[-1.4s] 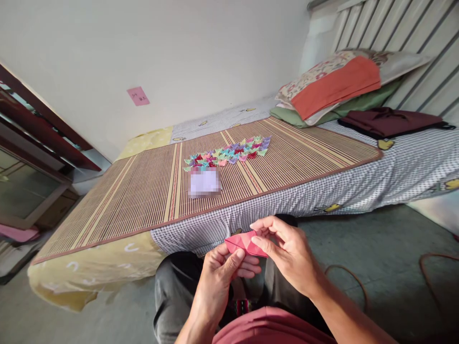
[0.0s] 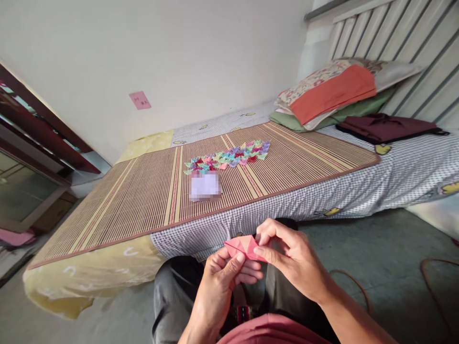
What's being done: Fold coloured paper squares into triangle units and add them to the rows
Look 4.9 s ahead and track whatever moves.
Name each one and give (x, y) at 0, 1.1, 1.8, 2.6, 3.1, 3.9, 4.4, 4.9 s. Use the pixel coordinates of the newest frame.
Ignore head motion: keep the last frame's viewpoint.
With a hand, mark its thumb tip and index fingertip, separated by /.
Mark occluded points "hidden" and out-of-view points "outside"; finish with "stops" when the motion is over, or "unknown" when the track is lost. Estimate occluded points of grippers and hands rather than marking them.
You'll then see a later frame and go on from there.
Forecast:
red folded paper: (245, 247) (250, 249) (253, 253) (253, 253) (244, 257) stops
left hand: (248, 250)/(254, 256) (251, 251)/(257, 257) (253, 257)/(258, 266) (253, 258)/(258, 263) (254, 260)/(251, 264) (243, 258)/(236, 237) (239, 249)/(247, 262) (249, 257)/(248, 268)
right hand: (255, 246)/(265, 252) (259, 242)/(263, 249) (261, 243)/(268, 247) (261, 243)/(267, 254) (255, 251)/(263, 264) (249, 249)/(257, 262) (249, 244)/(257, 257) (248, 246)/(256, 262)

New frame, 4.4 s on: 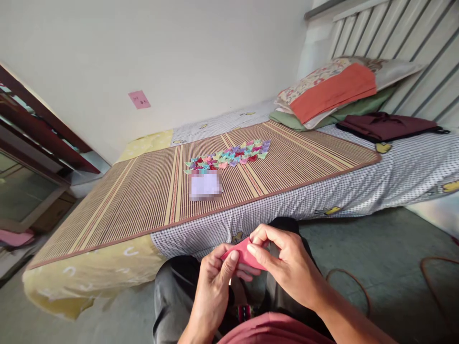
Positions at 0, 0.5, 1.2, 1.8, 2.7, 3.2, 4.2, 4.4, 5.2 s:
red folded paper: (243, 255) (243, 258) (242, 261) (239, 253) (233, 249) (242, 247) (247, 243) (246, 247) (241, 257)
left hand: (240, 249)/(248, 261) (251, 256)/(249, 268) (255, 263)/(252, 276) (242, 247)/(243, 268) (240, 247)/(238, 267) (245, 249)/(250, 264) (247, 252)/(239, 242) (245, 246)/(247, 264) (254, 256)/(249, 272)
right hand: (251, 243)/(259, 256) (250, 245)/(258, 262) (248, 249)/(257, 263) (250, 235)/(254, 246) (244, 240)/(244, 246) (245, 231)/(255, 251) (251, 227)/(257, 247) (248, 231)/(257, 252) (244, 241)/(249, 258)

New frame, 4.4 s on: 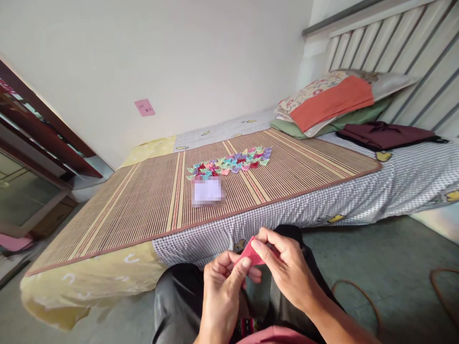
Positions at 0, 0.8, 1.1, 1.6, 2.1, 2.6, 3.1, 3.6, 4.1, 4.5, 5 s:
red folded paper: (250, 254) (246, 264) (251, 266) (248, 259) (249, 264) (252, 269) (245, 258) (258, 271) (254, 278) (256, 274) (245, 281)
left hand: (250, 254)/(251, 272) (259, 264)/(254, 281) (256, 264)/(251, 283) (251, 259)/(246, 276) (248, 257)/(244, 264) (246, 256)/(244, 274) (240, 253)/(240, 256) (248, 256)/(248, 277) (245, 255)/(245, 274) (244, 255)/(252, 285) (245, 258)/(253, 270)
right hand: (253, 238)/(261, 260) (248, 248)/(254, 266) (257, 232)/(252, 245) (255, 233)/(255, 249) (250, 261)/(264, 273) (258, 238)/(277, 262) (248, 259)/(250, 266) (257, 259)/(247, 264) (263, 264)/(243, 267) (263, 258)/(248, 263) (248, 275)/(239, 271)

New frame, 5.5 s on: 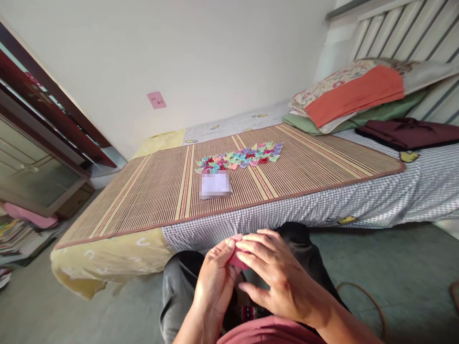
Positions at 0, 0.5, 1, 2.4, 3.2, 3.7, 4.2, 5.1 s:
red folded paper: (238, 258) (245, 251) (248, 258) (257, 264) (267, 279) (257, 256) (257, 240) (258, 230)
left hand: (240, 240)/(243, 237) (253, 245)/(251, 245) (266, 255)/(257, 266) (268, 254)/(261, 272) (268, 260)/(264, 278) (256, 247)/(255, 264) (250, 227)/(247, 239) (250, 222)/(249, 237)
right hand: (243, 275)/(234, 256) (254, 244)/(257, 258) (250, 250)/(248, 255) (258, 241)/(261, 259) (258, 248)/(268, 266) (264, 244)/(272, 261) (261, 234)/(276, 251) (265, 226)/(272, 244)

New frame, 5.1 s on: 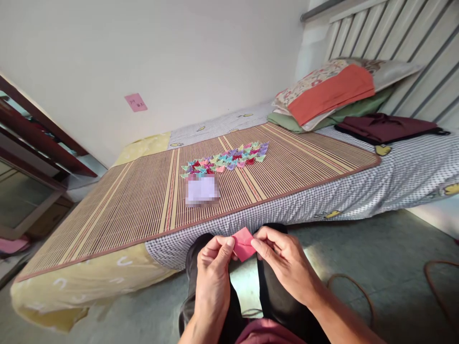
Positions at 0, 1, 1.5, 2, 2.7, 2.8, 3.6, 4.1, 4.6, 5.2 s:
red folded paper: (244, 245) (255, 241) (256, 244) (259, 254) (248, 231) (248, 230) (245, 231) (249, 228) (244, 225) (251, 233)
left hand: (235, 237)/(235, 253) (253, 239)/(250, 246) (253, 235)/(252, 250) (264, 241)/(258, 258) (255, 223)/(262, 244) (253, 224)/(257, 243) (255, 226)/(263, 242) (263, 230)/(264, 244) (248, 222)/(257, 236) (248, 224)/(245, 230)
right hand: (251, 239)/(259, 258) (257, 237)/(255, 249) (255, 242)/(257, 256) (256, 229)/(261, 247) (254, 211)/(255, 225) (251, 209)/(249, 220) (249, 215)/(242, 224) (246, 212)/(250, 231) (243, 221)/(250, 232) (247, 218)/(257, 235)

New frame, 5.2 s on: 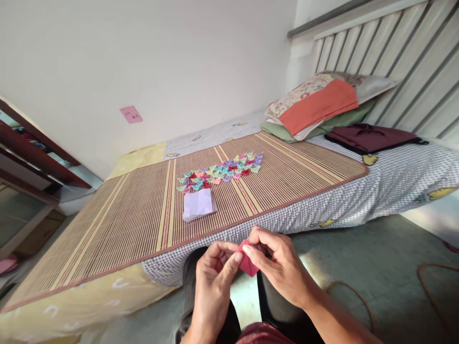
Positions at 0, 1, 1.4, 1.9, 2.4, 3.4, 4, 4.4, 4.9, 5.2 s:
red folded paper: (247, 259) (242, 255) (244, 257) (247, 263) (248, 267) (247, 267) stops
left hand: (244, 250)/(242, 255) (240, 265)/(241, 251) (240, 261)/(245, 255) (238, 257)/(249, 268) (244, 260)/(249, 274) (245, 267)/(251, 281) (240, 265)/(242, 279) (239, 266)/(234, 269) (239, 261)/(239, 269) (237, 257)/(239, 274)
right hand: (244, 243)/(253, 261) (253, 256)/(248, 250) (252, 250)/(251, 261) (247, 254)/(245, 261) (249, 253)/(248, 261) (249, 264)/(252, 274) (241, 256)/(248, 269) (240, 251)/(244, 266) (241, 251)/(245, 264) (243, 253)/(241, 253)

